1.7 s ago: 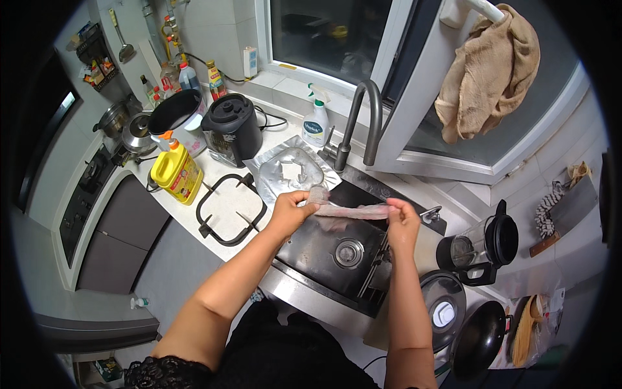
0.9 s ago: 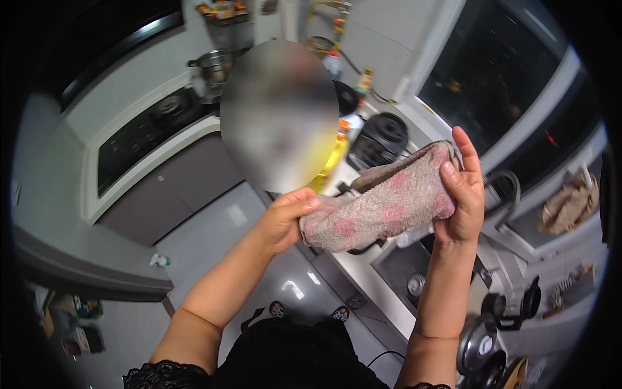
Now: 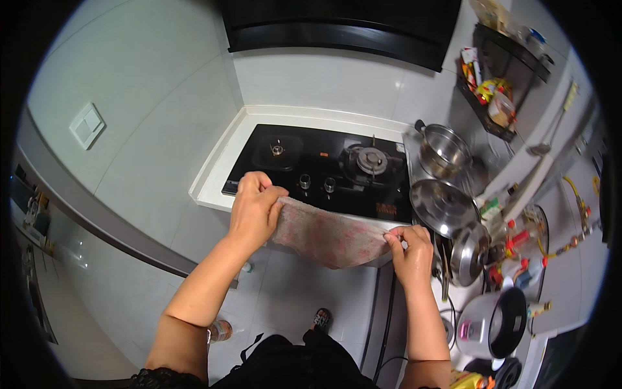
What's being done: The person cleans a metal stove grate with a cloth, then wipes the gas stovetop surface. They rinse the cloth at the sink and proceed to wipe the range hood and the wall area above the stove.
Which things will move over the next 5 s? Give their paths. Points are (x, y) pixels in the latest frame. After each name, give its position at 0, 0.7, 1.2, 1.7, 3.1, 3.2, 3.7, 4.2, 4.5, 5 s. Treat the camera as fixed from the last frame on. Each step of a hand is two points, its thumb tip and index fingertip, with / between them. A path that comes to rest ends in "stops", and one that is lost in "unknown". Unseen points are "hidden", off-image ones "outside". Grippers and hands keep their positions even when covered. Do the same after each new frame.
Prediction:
pink and gray cleaning cloth: (328, 236) (336, 40) (356, 71) (402, 20) outside (438, 0) outside (452, 5) (450, 32) outside
left hand: (276, 201)/(282, 188) (302, 50)/(306, 48) (346, 48)/(361, 53) (290, 76)/(288, 72) (304, 25)/(295, 7) (304, 24)/(294, 7) (303, 25)/(292, 8) (302, 28)/(292, 9) (305, 36)/(295, 17) (269, 70)/(253, 54)
right hand: (389, 239)/(395, 234) (388, 66)/(397, 65) (372, 66)/(364, 60) (370, 10)/(378, 10) outside outside outside outside (440, 21)/(449, 24) outside

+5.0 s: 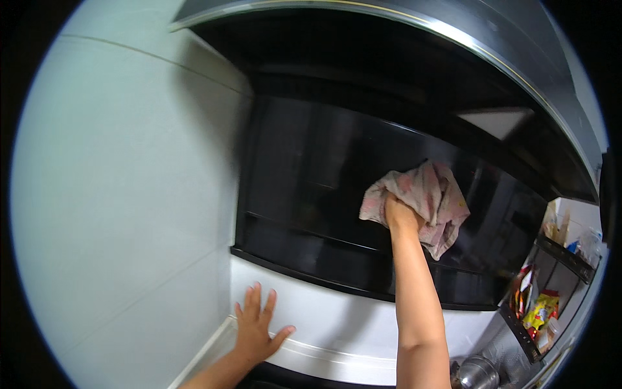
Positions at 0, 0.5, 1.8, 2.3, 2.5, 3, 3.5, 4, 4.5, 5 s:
pink and gray cleaning cloth: (420, 200) (271, 145) (354, 266) (482, 289) (493, 292) (397, 263) (272, 243) (462, 298) (379, 279) (411, 287)
left hand: (293, 331)/(273, 294) (266, 343)/(242, 310) (283, 296)/(273, 264) (301, 299)/(291, 263) (300, 302)/(291, 264) (282, 309)/(277, 268) (246, 302)/(239, 269) (302, 303)/(300, 272) (300, 309)/(302, 273) (301, 311)/(306, 276)
right hand: (397, 185)/(413, 176) (246, 156)/(262, 130) (354, 270)/(362, 272) (488, 286)/(482, 287) (502, 290)/(501, 284) (393, 258)/(391, 262) (267, 250)/(268, 248) (469, 295)/(469, 290) (381, 282)/(397, 251) (414, 286)/(425, 262)

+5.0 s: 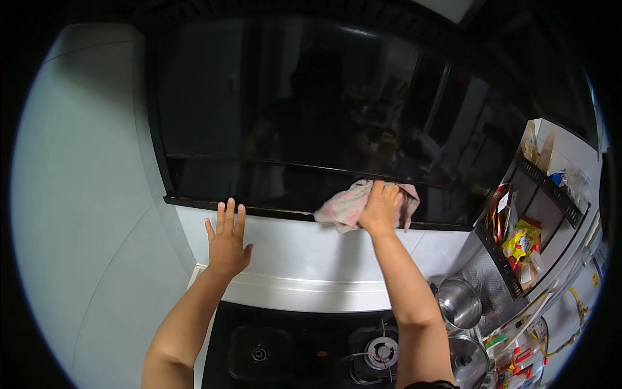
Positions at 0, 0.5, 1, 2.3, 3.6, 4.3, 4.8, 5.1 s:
pink and gray cleaning cloth: (365, 204) (372, 205) (319, 196) (203, 181) (256, 211) (465, 237) (422, 229) (345, 238)
left hand: (248, 247)/(242, 208) (247, 249)/(239, 206) (239, 248)/(230, 205) (208, 282)/(186, 249) (225, 304)/(207, 275) (310, 280)/(298, 248) (324, 258)/(313, 216) (311, 260)/(303, 216)
right hand: (369, 202)/(378, 174) (368, 204)/(370, 180) (319, 200)/(310, 179) (184, 187)/(190, 167) (262, 223)/(257, 213) (467, 236)/(471, 230) (421, 230)/(434, 225) (359, 233)/(358, 227)

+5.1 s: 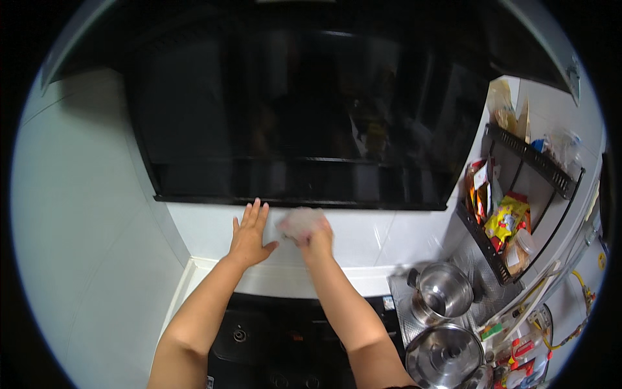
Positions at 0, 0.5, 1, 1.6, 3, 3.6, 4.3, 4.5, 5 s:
pink and gray cleaning cloth: (303, 225) (283, 212) (349, 214) (541, 87) (490, 12) (87, 37) (165, 2) outside (455, 48)
left hand: (271, 245)/(260, 205) (237, 246)/(221, 210) (241, 239)/(226, 202) (215, 200)/(183, 130) (142, 44)/(121, 2) (48, 134)/(37, 110) unknown
right hand: (317, 219)/(316, 214) (290, 209)/(287, 199) (358, 205)/(352, 206) (523, 92)/(559, 71) (462, 8)/outside (75, 55)/(78, 29) (165, 15)/(152, 1) outside (474, 29)/(470, 25)

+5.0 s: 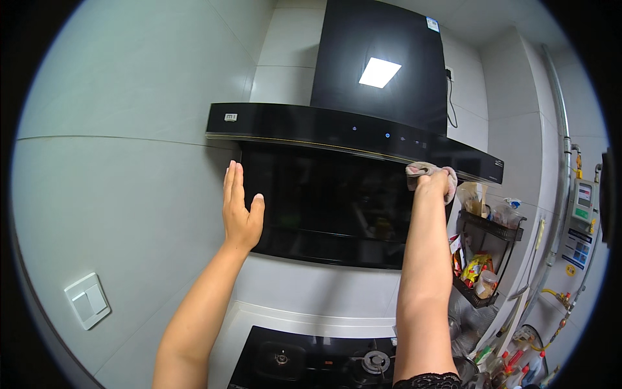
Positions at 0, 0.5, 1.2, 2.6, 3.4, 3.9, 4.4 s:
pink and gray cleaning cloth: (432, 177) (323, 160) (437, 184) (244, 158) (466, 228) (444, 312) (418, 342)
left hand: (255, 196)/(239, 164) (224, 203)/(209, 174) (253, 211)/(237, 185) (195, 222)/(179, 199) (383, 226)/(383, 196) (407, 149)/(401, 115) (223, 183)/(200, 160)
right hand: (443, 165)/(441, 163) (325, 137)/(324, 138) (441, 165)/(436, 160) (240, 137)/(240, 137) (478, 210)/(475, 212) (453, 298)/(451, 295) (424, 332)/(422, 327)

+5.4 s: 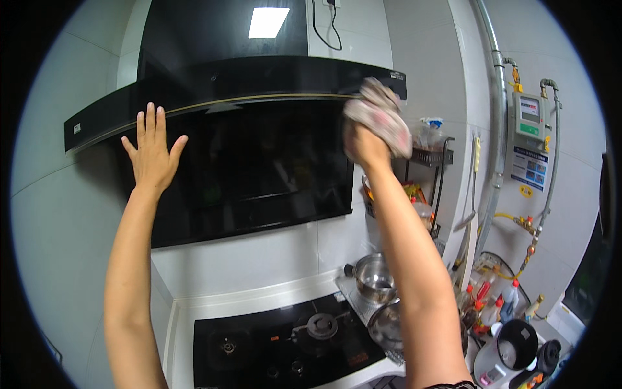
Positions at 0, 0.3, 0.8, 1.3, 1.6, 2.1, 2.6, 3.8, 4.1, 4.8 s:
pink and gray cleaning cloth: (377, 117) (351, 86) (319, 108) (352, 113) (355, 78) (382, 108) (278, 118) (270, 124) (323, 117) (261, 125)
right hand: (356, 116)/(358, 111) (344, 78)/(347, 67) (308, 104)/(313, 87) (329, 107)/(341, 84) (349, 82)/(359, 74) (365, 108)/(376, 98) (283, 132)/(293, 127) (280, 140)/(278, 129) (316, 113)/(323, 114) (244, 136)/(249, 123)

